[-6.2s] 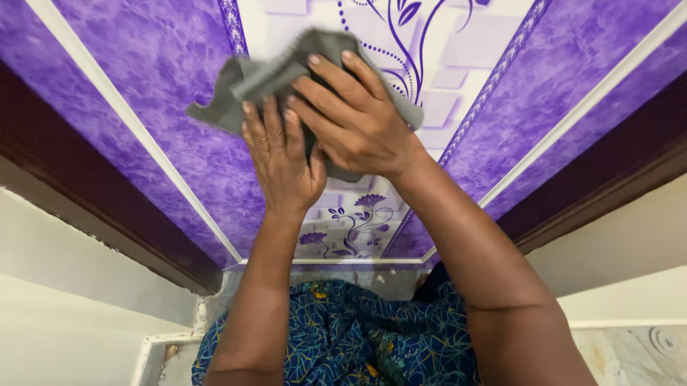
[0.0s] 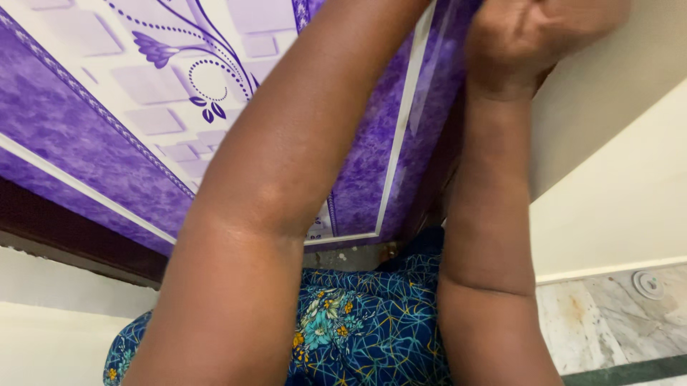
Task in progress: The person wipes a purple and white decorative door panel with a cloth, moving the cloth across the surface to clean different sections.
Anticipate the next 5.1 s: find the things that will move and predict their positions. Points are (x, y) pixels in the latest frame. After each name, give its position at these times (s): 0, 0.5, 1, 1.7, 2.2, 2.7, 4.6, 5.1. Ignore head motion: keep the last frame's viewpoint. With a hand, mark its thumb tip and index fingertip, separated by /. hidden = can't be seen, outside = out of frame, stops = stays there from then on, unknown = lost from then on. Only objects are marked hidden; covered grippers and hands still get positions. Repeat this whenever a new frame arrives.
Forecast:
gray cleaning cloth: hidden (443, 54) (426, 121) (402, 195) (405, 232) (390, 242) hidden (339, 33)
left hand: outside/(539, 12) (478, 40)/(467, 33) (441, 140)/(426, 136) (411, 211)/(410, 205) (402, 239)/(399, 239) (387, 253)/(395, 241) unknown
right hand: outside/(530, 20) outside/(555, 28) unknown

